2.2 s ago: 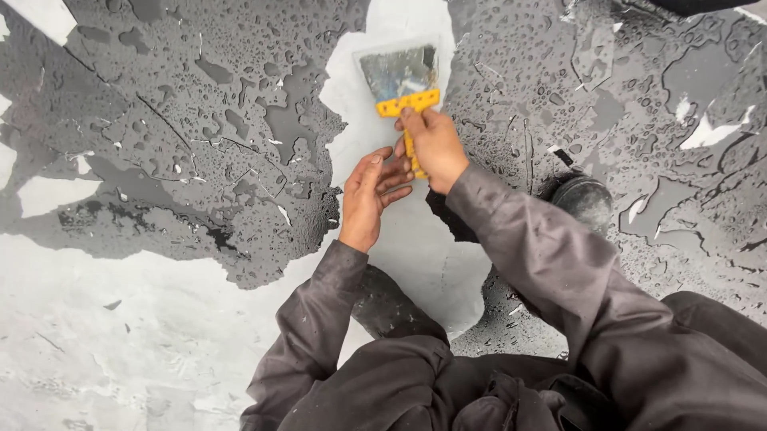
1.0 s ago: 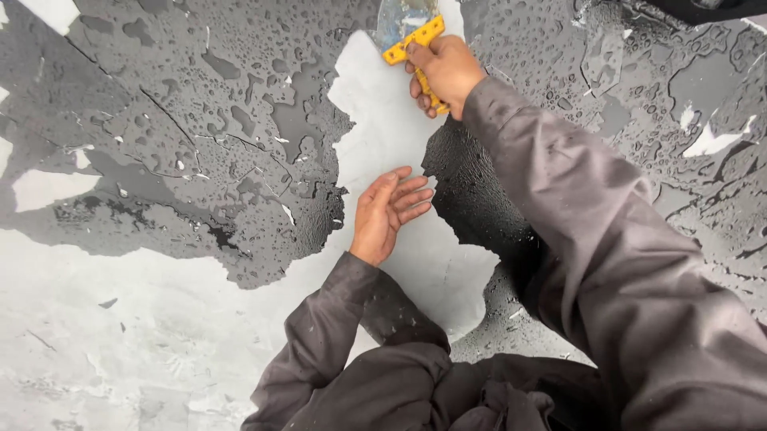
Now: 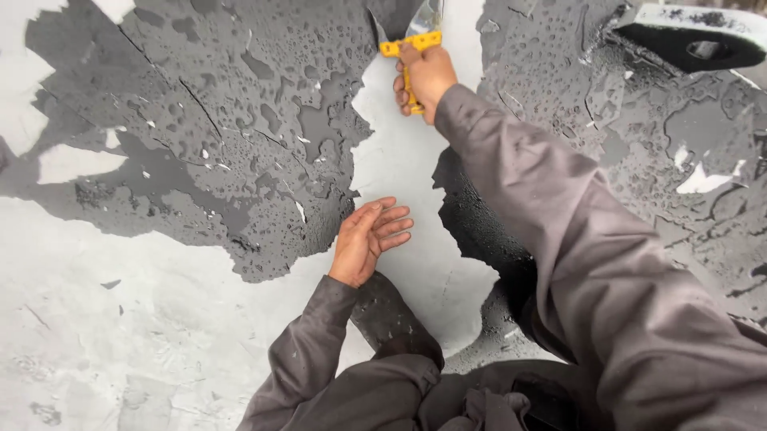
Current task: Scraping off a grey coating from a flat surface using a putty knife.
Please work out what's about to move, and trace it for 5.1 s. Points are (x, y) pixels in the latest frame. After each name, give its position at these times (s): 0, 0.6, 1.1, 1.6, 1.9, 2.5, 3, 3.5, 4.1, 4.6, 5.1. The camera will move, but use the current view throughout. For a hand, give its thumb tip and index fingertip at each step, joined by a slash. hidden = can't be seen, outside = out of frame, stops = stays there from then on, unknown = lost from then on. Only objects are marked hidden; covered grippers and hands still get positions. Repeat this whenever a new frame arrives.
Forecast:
putty knife with yellow handle: (410, 43) (425, 15) (462, 20) (516, 28) (562, 35) (456, 45) outside (455, 42) (472, 28) outside (479, 32)
left hand: (372, 204)/(391, 201) (373, 209)/(391, 205) (366, 207)/(386, 202) (378, 212)/(397, 208) (344, 165)/(362, 159) (441, 57)/(445, 69) outside (445, 42)/(456, 63) (472, 2)/(487, 31) outside (477, 19)/(468, 52)
right hand: (403, 41)/(403, 65) (405, 14)/(407, 41) unknown

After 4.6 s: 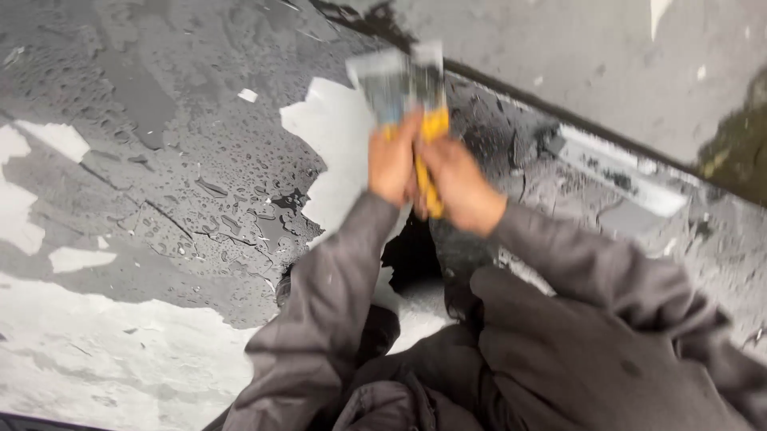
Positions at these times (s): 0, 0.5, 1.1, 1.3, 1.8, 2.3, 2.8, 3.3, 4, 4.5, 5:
putty knife with yellow handle: (413, 123) (404, 182) (405, 186) (404, 173) (408, 75) (401, 168) (415, 161) (402, 160) (407, 172) (405, 165) (425, 93)
left hand: (413, 113)/(422, 123) (401, 171)/(399, 186) (401, 175)/(415, 184) (396, 162)/(416, 171) (401, 69)/(410, 104) (396, 151)/(416, 163) (409, 141)/(427, 145) (393, 141)/(420, 157) (393, 148)/(424, 163) (390, 135)/(404, 147) (417, 77)/(424, 85)
right hand: (419, 143)/(408, 157) (411, 195)/(406, 207) (409, 200)/(403, 215) (404, 188)/(397, 202) (410, 97)/(402, 120) (406, 178)/(398, 195) (421, 168)/(411, 183) (399, 168)/(395, 190) (409, 179)/(402, 196) (407, 169)/(403, 197) (434, 108)/(429, 132)

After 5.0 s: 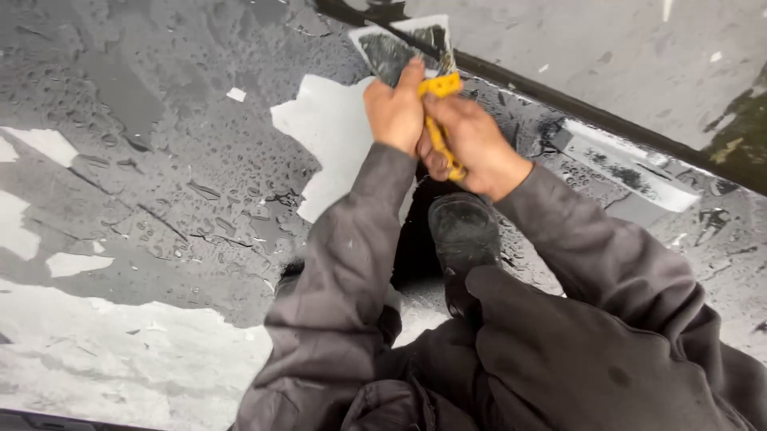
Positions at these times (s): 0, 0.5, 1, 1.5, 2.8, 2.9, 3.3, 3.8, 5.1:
putty knife with yellow handle: (424, 87) (408, 162) (442, 101) (414, 123) (420, 148) (415, 149) (410, 127) (374, 100) (415, 138)
left hand: (416, 70)/(423, 78) (395, 140)/(406, 148) (427, 80)/(438, 88) (392, 101)/(415, 111) (393, 118)/(404, 116) (389, 115)/(401, 114) (382, 90)/(386, 87) (350, 61)/(353, 62) (387, 104)/(388, 107)
right hand: (433, 103)/(428, 128) (412, 172)/(408, 198) (443, 118)/(437, 147) (413, 135)/(408, 159) (420, 158)/(413, 180) (414, 158)/(406, 180) (404, 134)/(400, 161) (381, 117)/(374, 140) (416, 145)/(406, 168)

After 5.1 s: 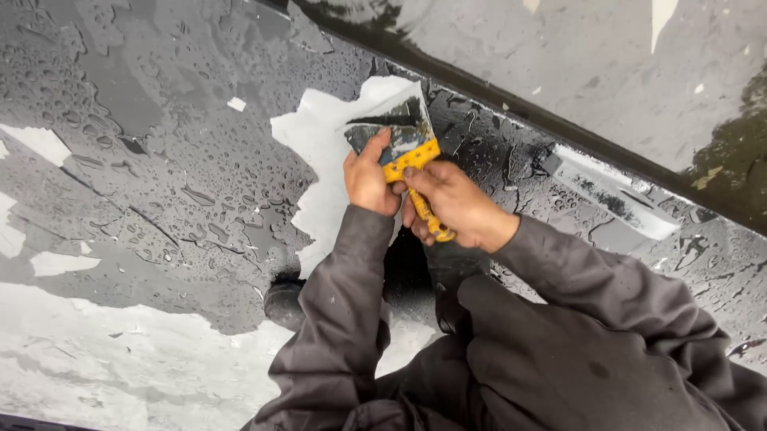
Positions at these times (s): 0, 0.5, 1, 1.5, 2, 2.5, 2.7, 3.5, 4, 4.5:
putty knife with yellow handle: (410, 160) (401, 91) (416, 158) (407, 130) (337, 157) (417, 152) (403, 146) (380, 96) (362, 95) (360, 103)
dark grey coating flake: hidden hidden hidden hidden hidden hidden hidden (345, 65) (329, 58) (326, 54)
left hand: (384, 126)/(385, 128) (369, 72)/(374, 82) (386, 130)/(392, 126) (373, 100)/(377, 98) (261, 130)/(270, 116) (384, 170)/(397, 166) (376, 146)/(388, 153) (353, 101)/(369, 119) (334, 114)/(352, 132) (303, 97)/(300, 65)
right hand: (411, 168)/(401, 189) (409, 119)/(402, 145) (414, 169)/(408, 192) (403, 142)/(404, 167) (340, 168)/(339, 181) (419, 162)/(414, 180) (399, 157)/(395, 178) (372, 111)/(374, 135) (356, 109)/(356, 131) (363, 129)/(360, 133)

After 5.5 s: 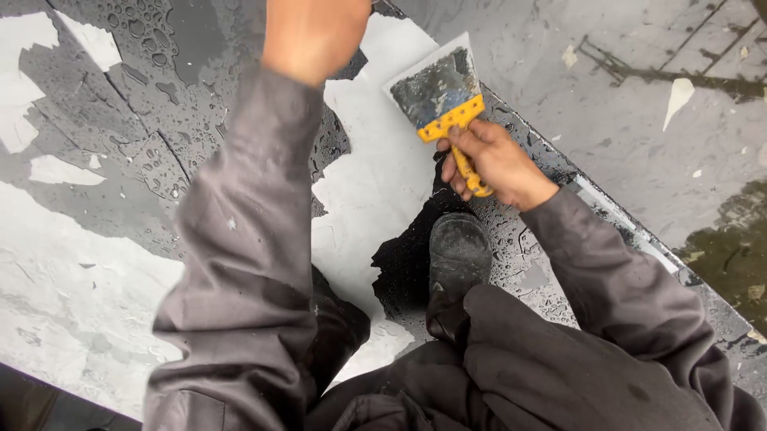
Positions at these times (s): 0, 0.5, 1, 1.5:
putty knife with yellow handle: (451, 119) (436, 61) (428, 58) (424, 70)
left hand: (354, 2)/(353, 14) (406, 101)/(388, 47) (391, 86)/(403, 47) (394, 94)/(402, 59)
right hand: (455, 128)/(444, 145) (437, 73)/(431, 96) (418, 71)/(413, 95) (417, 83)/(411, 102)

